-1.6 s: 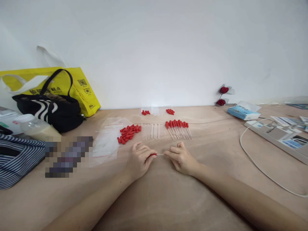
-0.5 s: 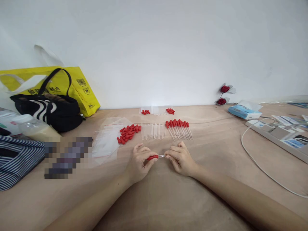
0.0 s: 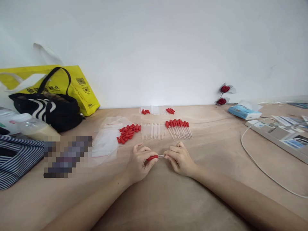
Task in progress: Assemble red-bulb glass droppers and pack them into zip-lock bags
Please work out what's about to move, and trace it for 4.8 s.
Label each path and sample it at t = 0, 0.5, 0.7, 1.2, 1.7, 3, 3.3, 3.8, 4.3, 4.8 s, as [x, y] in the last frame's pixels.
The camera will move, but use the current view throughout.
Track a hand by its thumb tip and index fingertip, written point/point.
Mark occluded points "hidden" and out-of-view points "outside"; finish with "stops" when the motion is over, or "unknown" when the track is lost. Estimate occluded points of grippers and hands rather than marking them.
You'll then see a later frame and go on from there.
red rubber bulb: [153, 157] [153, 158] [152, 156] [168, 123] stops
clear glass dropper tube: hidden hidden hidden hidden hidden [168, 146] [170, 149] [165, 146] [164, 148] [164, 153]
left hand: [156, 158]/[158, 158] [156, 159]/[159, 159] [156, 157]/[159, 156] [135, 139]/[133, 135] [132, 138]/[131, 135] [148, 153]/[147, 152] [151, 155]/[152, 148] [151, 148]/[153, 149] [152, 149]/[155, 148] [154, 154]/[156, 154]
right hand: [166, 156]/[163, 158] [165, 156]/[162, 158] [165, 156]/[161, 157] [173, 127]/[172, 128] [170, 128]/[170, 129] [176, 147]/[177, 149] [174, 151]/[175, 149] [168, 146]/[169, 148] [167, 149]/[165, 151] [167, 155]/[164, 156]

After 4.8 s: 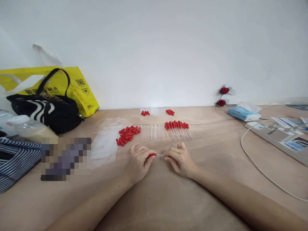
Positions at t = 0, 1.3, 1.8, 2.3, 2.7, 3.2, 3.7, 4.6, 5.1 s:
red rubber bulb: [152, 155] [166, 126] stops
clear glass dropper tube: [164, 155] [168, 135] [164, 134] hidden hidden hidden hidden hidden hidden
red rubber bulb: hidden hidden hidden hidden hidden [149, 147] [151, 158] [151, 152] [150, 154]
clear glass dropper tube: hidden hidden hidden hidden hidden [172, 142] [170, 149] [163, 153] [162, 155]
left hand: [154, 156]/[156, 156] [146, 148]/[146, 143] [147, 150]/[147, 147] [139, 140]/[138, 138] [140, 129]/[137, 129] [146, 147]/[146, 147] [153, 159]/[154, 156] [151, 152]/[154, 150] [153, 154]/[155, 150]
right hand: [167, 157]/[164, 159] [169, 132]/[169, 132] [167, 131]/[168, 131] [168, 133]/[168, 134] [167, 134]/[167, 135] [175, 143]/[177, 145] [170, 152]/[174, 152] [167, 154]/[165, 158] [165, 158]/[163, 161]

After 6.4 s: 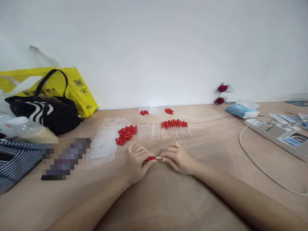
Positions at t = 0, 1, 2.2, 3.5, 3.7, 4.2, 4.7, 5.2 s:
red rubber bulb: [151, 158] [163, 126] stops
clear glass dropper tube: [163, 158] [166, 133] hidden hidden hidden hidden hidden hidden
red rubber bulb: hidden hidden hidden [150, 151] [151, 151] [151, 152] [153, 157] [154, 158]
clear glass dropper tube: hidden hidden [168, 149] [166, 149] [165, 151] [164, 152] [164, 156] [165, 158]
left hand: [155, 159]/[155, 160] [130, 140]/[129, 138] [126, 135]/[127, 137] [150, 152]/[152, 152] [152, 152]/[154, 152] [152, 152]/[155, 152] [155, 156]/[157, 158] [156, 158]/[158, 161]
right hand: [163, 159]/[160, 159] [165, 130]/[165, 131] [173, 152]/[175, 152] [170, 151]/[167, 152] [169, 153]/[165, 154] [167, 154]/[163, 155] [169, 157]/[165, 159] [171, 157]/[165, 159]

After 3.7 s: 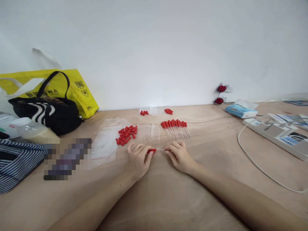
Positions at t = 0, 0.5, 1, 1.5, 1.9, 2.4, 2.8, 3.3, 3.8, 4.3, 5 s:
red rubber bulb: [151, 151] [151, 151] [152, 156] [154, 158] [154, 159] [153, 156] [159, 135] [160, 126] stops
clear glass dropper tube: [165, 150] [164, 151] [164, 155] [164, 157] [165, 158] [165, 155] [168, 142] [163, 134] hidden hidden hidden
red rubber bulb: [154, 152] [154, 152] [154, 152] [154, 152] [154, 152] [154, 152] [154, 152] [150, 153] [148, 153] [147, 152] [150, 151]
left hand: [151, 152]/[154, 152] [152, 151]/[154, 151] [155, 155]/[156, 157] [156, 158]/[158, 160] [157, 158]/[158, 161] [155, 157]/[155, 159] [154, 157]/[151, 147] [150, 154]/[151, 151] [149, 153]/[151, 152] [147, 151]/[150, 150] [152, 152]/[154, 149]
right hand: [168, 152]/[165, 153] [167, 154]/[163, 154] [169, 156]/[164, 158] [170, 157]/[165, 159] [166, 158]/[162, 160] [166, 155]/[163, 156] [169, 144]/[168, 143] [161, 133]/[161, 132] [159, 135]/[161, 134] [162, 137]/[165, 136] [177, 155]/[166, 150]

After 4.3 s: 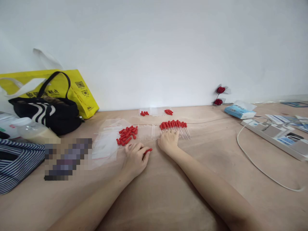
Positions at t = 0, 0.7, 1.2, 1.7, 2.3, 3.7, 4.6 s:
red rubber bulb: [148, 151] [151, 151] [153, 153] [156, 158] [151, 156] [160, 124] [159, 125]
clear glass dropper tube: hidden [165, 149] [164, 154] [165, 157] [163, 155] hidden hidden
left hand: [148, 151]/[150, 150] [152, 152]/[155, 149] [155, 153]/[157, 154] [158, 158]/[159, 161] [155, 156]/[155, 157] [135, 138]/[133, 138] [152, 156]/[153, 152]
right hand: [162, 138]/[165, 137] [177, 155]/[167, 150] [168, 156]/[164, 155] [172, 156]/[165, 157] [165, 155]/[163, 155] [159, 132]/[160, 133] [174, 151]/[174, 151]

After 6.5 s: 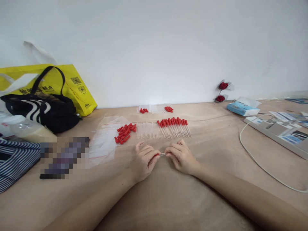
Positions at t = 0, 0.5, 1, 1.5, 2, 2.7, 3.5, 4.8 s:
red rubber bulb: [156, 155] [152, 154] [152, 156] [152, 148] [160, 123] stops
clear glass dropper tube: [166, 154] [165, 153] [165, 154] [164, 150] [162, 131] hidden hidden hidden
clear glass dropper tube: hidden hidden hidden hidden hidden hidden [159, 128] [161, 149]
left hand: [158, 155]/[161, 157] [157, 156]/[157, 153] [157, 156]/[158, 157] [152, 149]/[154, 143] [136, 139]/[136, 134] [136, 132]/[135, 131] [133, 132]/[131, 133] [151, 150]/[152, 149]
right hand: [168, 154]/[166, 156] [166, 153]/[165, 154] [166, 155]/[163, 156] [166, 150]/[163, 150] [163, 128]/[163, 128] [159, 130]/[160, 131] [160, 125]/[163, 129] [165, 149]/[166, 151]

